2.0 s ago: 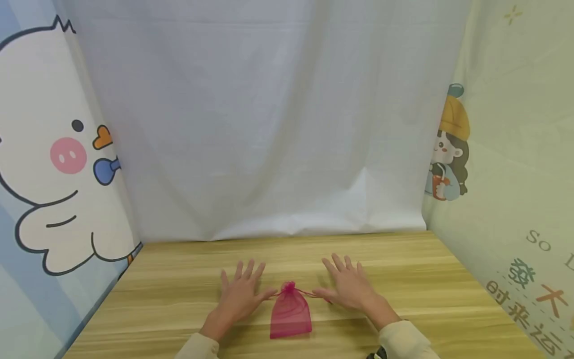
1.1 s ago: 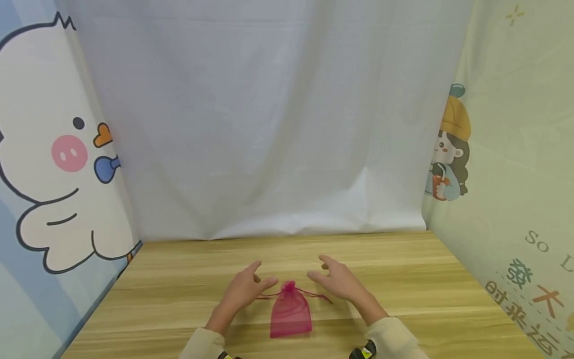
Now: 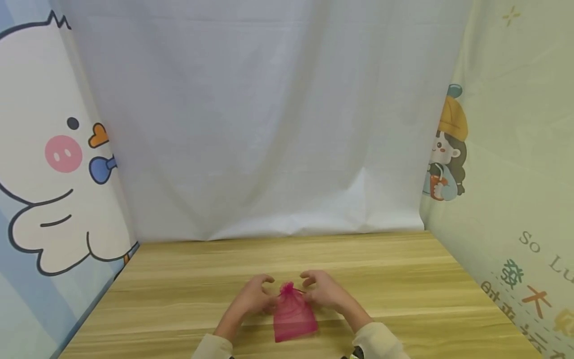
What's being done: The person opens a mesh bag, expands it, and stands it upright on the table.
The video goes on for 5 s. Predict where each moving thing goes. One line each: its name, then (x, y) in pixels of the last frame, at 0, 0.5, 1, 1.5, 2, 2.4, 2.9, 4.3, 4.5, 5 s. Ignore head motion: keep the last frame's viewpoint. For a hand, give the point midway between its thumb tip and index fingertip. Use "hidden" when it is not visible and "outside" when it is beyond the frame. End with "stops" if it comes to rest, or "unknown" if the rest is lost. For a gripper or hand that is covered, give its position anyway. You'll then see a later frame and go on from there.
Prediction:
left hand: (275, 283) (280, 283) (283, 283) (291, 282) (289, 279) (288, 280) (288, 274) (281, 281) (281, 280) (283, 276)

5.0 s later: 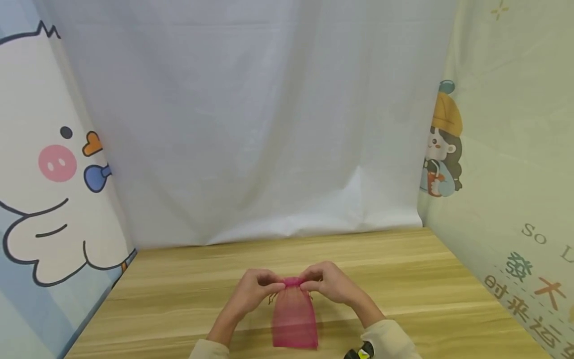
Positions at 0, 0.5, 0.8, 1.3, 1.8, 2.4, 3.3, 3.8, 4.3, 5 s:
pink mesh drawstring bag: (294, 316) (301, 319) (300, 324) (299, 330) (294, 327) (297, 329) (295, 333) (293, 330) (300, 331) (303, 334)
left hand: (282, 278) (285, 282) (283, 287) (280, 294) (282, 290) (283, 296) (276, 299) (276, 294) (281, 298) (277, 296)
right hand: (294, 279) (294, 279) (298, 283) (300, 290) (296, 290) (298, 294) (305, 293) (305, 297) stops

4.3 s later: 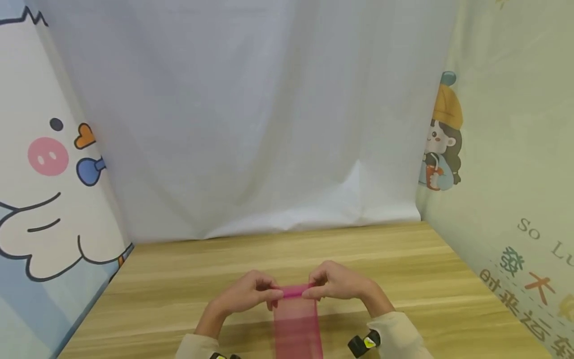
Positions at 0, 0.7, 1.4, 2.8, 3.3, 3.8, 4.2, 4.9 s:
pink mesh drawstring bag: (297, 325) (299, 327) (298, 329) (281, 319) (283, 315) (291, 318) (286, 320) (284, 323)
left hand: (278, 293) (274, 290) (270, 289) (280, 276) (280, 273) (278, 282) (276, 285) (273, 291)
right hand: (305, 292) (306, 293) (305, 294) (287, 282) (287, 277) (294, 281) (293, 291) (299, 294)

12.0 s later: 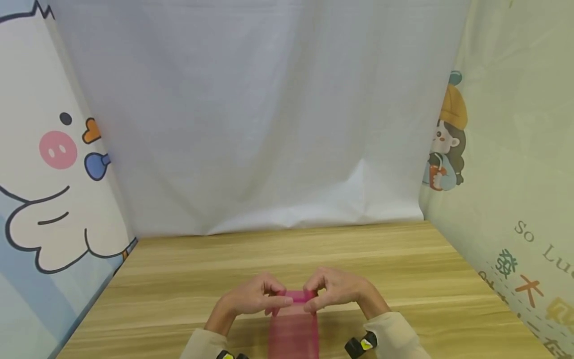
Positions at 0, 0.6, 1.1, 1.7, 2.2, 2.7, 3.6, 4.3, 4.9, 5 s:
pink mesh drawstring bag: (293, 328) (297, 329) (298, 330) (306, 328) (299, 297) (293, 279) (300, 288) (294, 274) (294, 285) (294, 284)
left hand: (278, 298) (281, 301) (282, 301) (292, 297) (276, 270) (268, 260) (290, 261) (283, 256) (289, 260) (289, 261)
right hand: (307, 302) (308, 302) (307, 301) (304, 298) (298, 262) (303, 262) (299, 251) (305, 259) (298, 266) (298, 266)

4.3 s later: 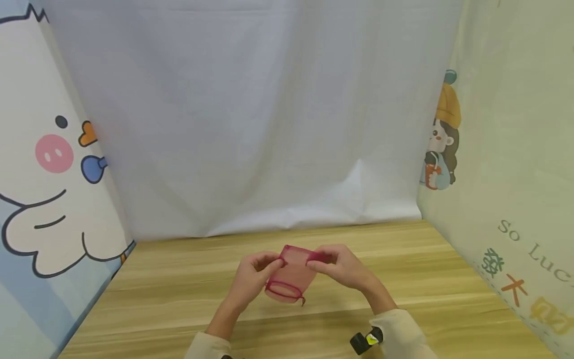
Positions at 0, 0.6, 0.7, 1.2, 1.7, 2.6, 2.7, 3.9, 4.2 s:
pink mesh drawstring bag: (292, 274) (293, 286) stops
right hand: (304, 259) (296, 266) (296, 266) (297, 261) (293, 269) (296, 266) (296, 266) (287, 263) (292, 260)

